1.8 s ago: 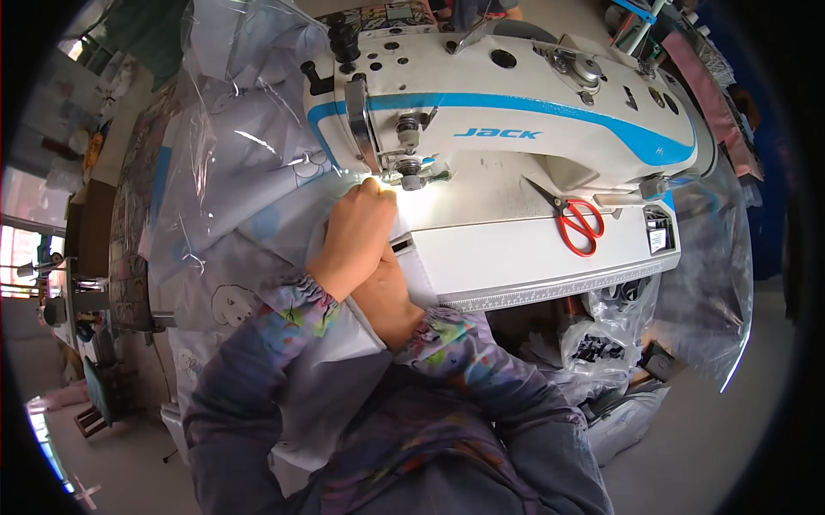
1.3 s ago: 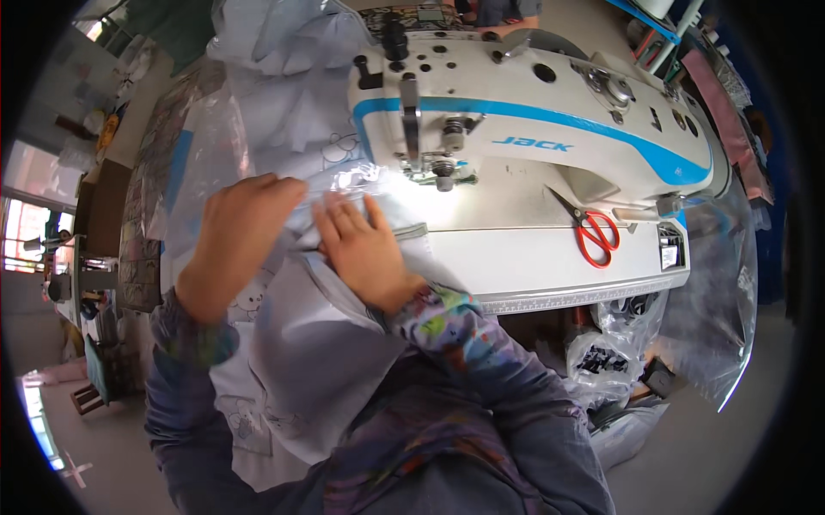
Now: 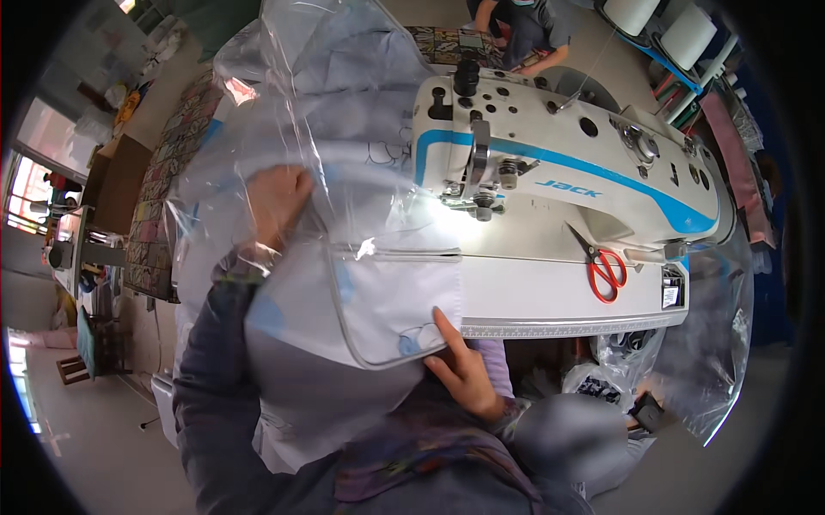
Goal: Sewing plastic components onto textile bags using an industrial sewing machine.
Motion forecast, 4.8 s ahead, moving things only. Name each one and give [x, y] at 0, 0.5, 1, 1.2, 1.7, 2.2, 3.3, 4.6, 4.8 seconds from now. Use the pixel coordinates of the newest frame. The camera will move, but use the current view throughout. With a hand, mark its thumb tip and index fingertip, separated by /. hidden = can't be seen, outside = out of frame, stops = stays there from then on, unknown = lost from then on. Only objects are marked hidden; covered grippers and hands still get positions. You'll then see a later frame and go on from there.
grey printed fabric cover with clear plastic layer: [329, 245] [328, 227] [305, 235] [306, 234] [295, 212] [294, 219] [285, 223] [317, 243] [302, 236]
left hand: [311, 177]/[298, 185] [333, 127]/[326, 127] [209, 259]/[191, 247] [202, 264]/[192, 259] [156, 131]/[129, 106] [411, 267]/[415, 246] [438, 257]/[443, 244] [467, 341]/[480, 328] [456, 340]/[469, 326]
right hand: [429, 359]/[440, 312] [418, 375]/[407, 343] [374, 360]/[336, 311] [370, 354]/[342, 317] [378, 367]/[347, 313] [339, 283]/[342, 237] [361, 188]/[383, 151] [550, 407]/[545, 416] [553, 406]/[548, 415]

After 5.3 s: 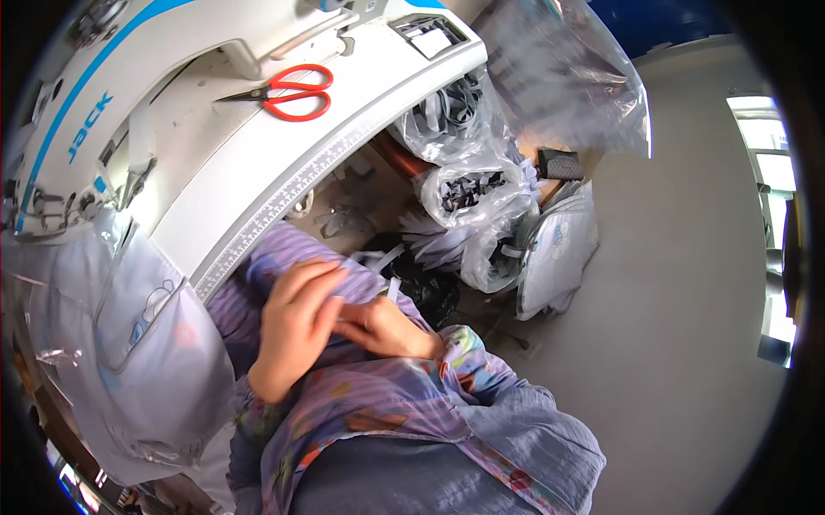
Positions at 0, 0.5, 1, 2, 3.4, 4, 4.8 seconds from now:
grey printed fabric cover with clear plastic layer: [110, 341] [110, 341] [110, 341] [110, 341] [80, 337] [94, 340] [91, 337]
pale lavender fabric strip: [389, 281] [243, 259] [168, 308] [216, 204] hidden hidden hidden
left hand: [324, 290]/[331, 274] [115, 255]/[157, 298] unknown
right hand: [350, 317]/[346, 310] [347, 259]/[323, 209] [355, 271]/[356, 267] [369, 164]/[342, 133] [136, 320]/[121, 314] [158, 209]/[167, 213] [171, 198]/[144, 205]

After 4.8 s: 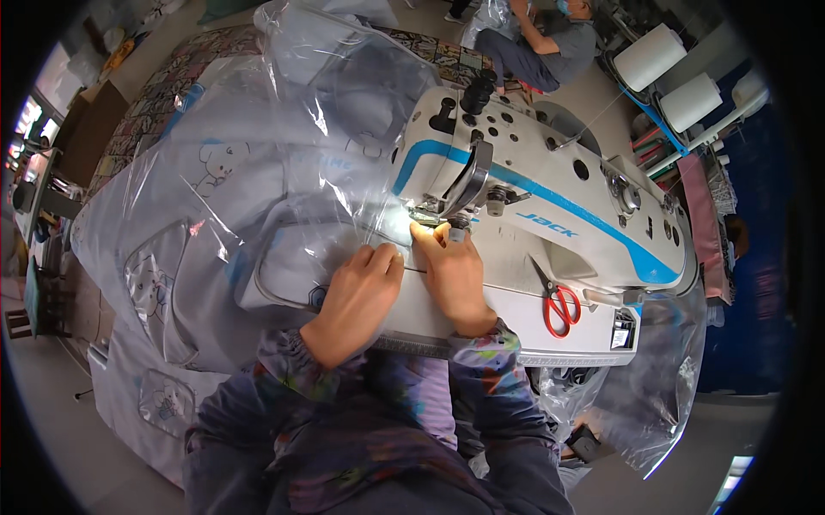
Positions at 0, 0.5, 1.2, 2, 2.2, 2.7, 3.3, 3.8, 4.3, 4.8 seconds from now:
grey printed fabric cover with clear plastic layer: [251, 212] [249, 213] [253, 211] [231, 253] [234, 253] [236, 243] [237, 245] [249, 242] [238, 231] [236, 223]
left hand: [384, 284]/[391, 265] [391, 278]/[401, 247] [396, 252]/[404, 232] [257, 232]/[275, 196] [234, 216]/[250, 192] [331, 398]/[319, 370] [343, 303]/[348, 282] [381, 316]/[390, 290] [389, 286]/[400, 257] [400, 254]/[408, 230]
right hand: [434, 251]/[417, 228] [426, 260]/[414, 232] [466, 229]/[471, 223] [367, 390]/[359, 346] [341, 369]/[339, 326] [317, 377]/[314, 342] [339, 370]/[354, 327] [356, 392]/[359, 343] [354, 386]/[370, 328] [352, 358]/[371, 305]

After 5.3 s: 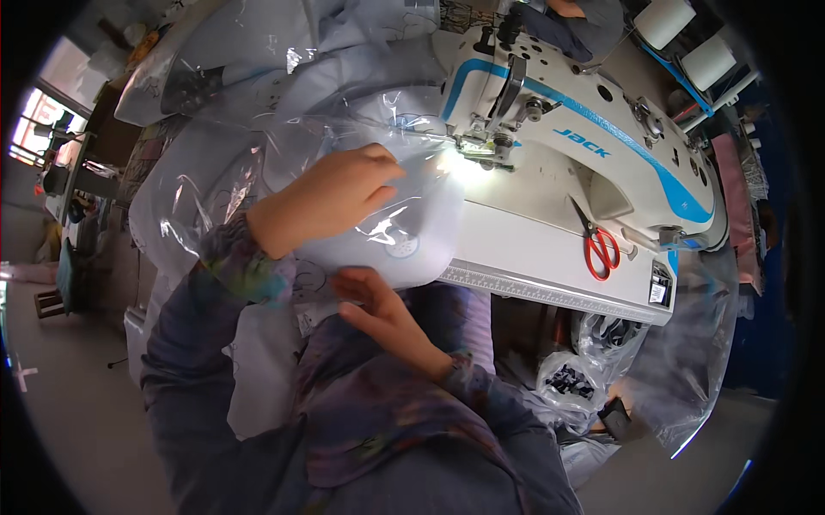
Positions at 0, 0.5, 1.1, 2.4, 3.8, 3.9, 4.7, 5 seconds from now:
grey printed fabric cover with clear plastic layer: [271, 167] [271, 172] [285, 150] [290, 154] [298, 158] [295, 149] [318, 153] [326, 160]
left hand: [386, 191]/[399, 175] [428, 212]/[435, 187] [423, 237]/[428, 209] [434, 235]/[448, 201] [417, 202]/[417, 169] [401, 197]/[400, 165] [412, 287]/[432, 255] [415, 290]/[431, 249]
right hand: [344, 302]/[346, 279] [325, 312]/[319, 304] [363, 315]/[352, 298] [401, 327]/[404, 279] [407, 306]/[409, 299] [406, 305]/[408, 298] [589, 327]/[594, 329] [617, 339]/[619, 340]

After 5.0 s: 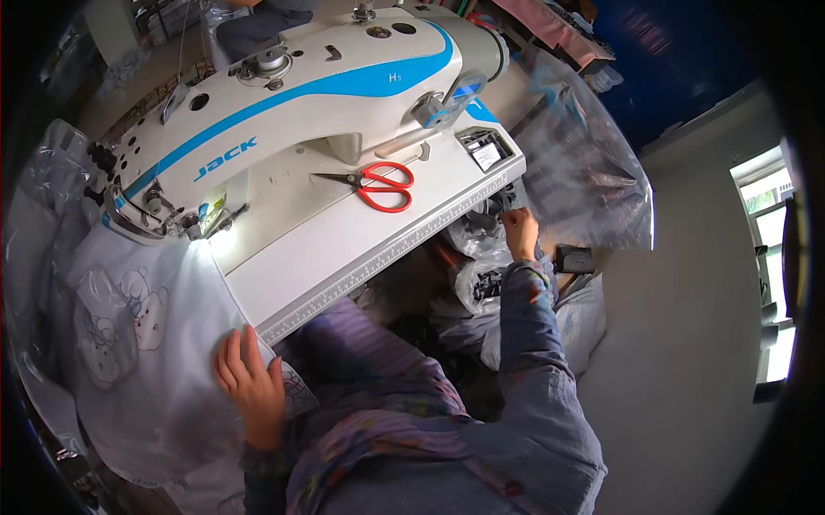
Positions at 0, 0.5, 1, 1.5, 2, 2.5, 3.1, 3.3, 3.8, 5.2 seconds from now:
grey printed fabric cover with clear plastic layer: [135, 341] [142, 342] [140, 341] [132, 374] [119, 374] [132, 371] [138, 371] [139, 367] [145, 363] [155, 377]
dark grey strap: [511, 201] [492, 215] [517, 189] [249, 259] [159, 359] [187, 322] [189, 321] [189, 321] [184, 325] [142, 263]
left hand: [277, 359]/[249, 327] [266, 354]/[243, 338] [266, 354]/[242, 332] [235, 387]/[229, 369] [160, 321]/[167, 314] [260, 360]/[252, 351] [257, 346]/[239, 308] [259, 339]/[238, 303] [264, 340]/[241, 304] [283, 400]/[265, 369]
right hand: [500, 215]/[503, 214] [485, 224]/[490, 220] [537, 179]/[536, 183] [261, 265]/[256, 250] [224, 344]/[211, 334] [233, 292]/[248, 279] [246, 289]/[254, 291] [246, 287]/[253, 287] [288, 385]/[271, 356] [307, 376]/[305, 387]

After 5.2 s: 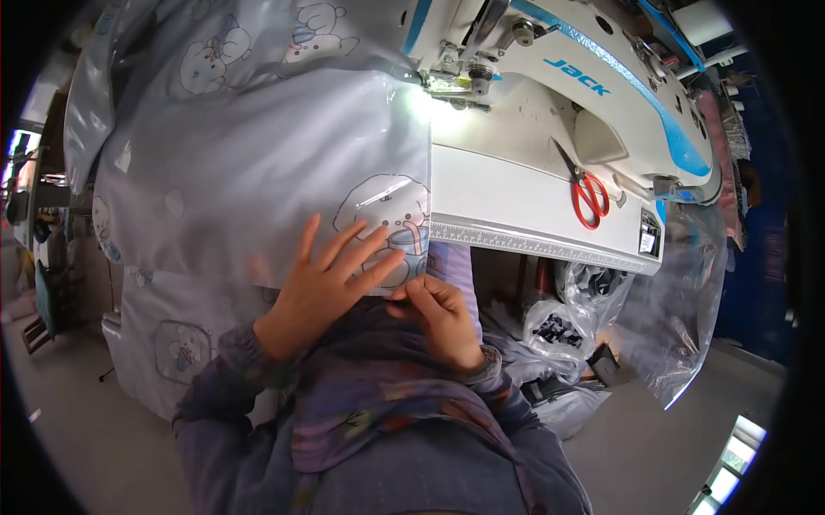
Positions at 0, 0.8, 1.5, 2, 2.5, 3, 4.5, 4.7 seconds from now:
grey printed fabric cover with clear plastic layer: [245, 167] [253, 125] [246, 82] [246, 59] [245, 51] [237, 126] stops
left hand: [370, 293]/[386, 252] [360, 266]/[382, 250] [363, 186]/[384, 173] [371, 130]/[394, 116] [330, 120]/[354, 83] [278, 338]/[279, 335] [415, 194]/[420, 137] [426, 198]/[421, 134]
right hand: [410, 288]/[398, 296] [407, 262]/[416, 235] [427, 207]/[416, 177] [430, 161]/[423, 128] [436, 162]/[433, 134] [315, 291]/[308, 266] [354, 315]/[344, 293] [354, 320]/[344, 293]

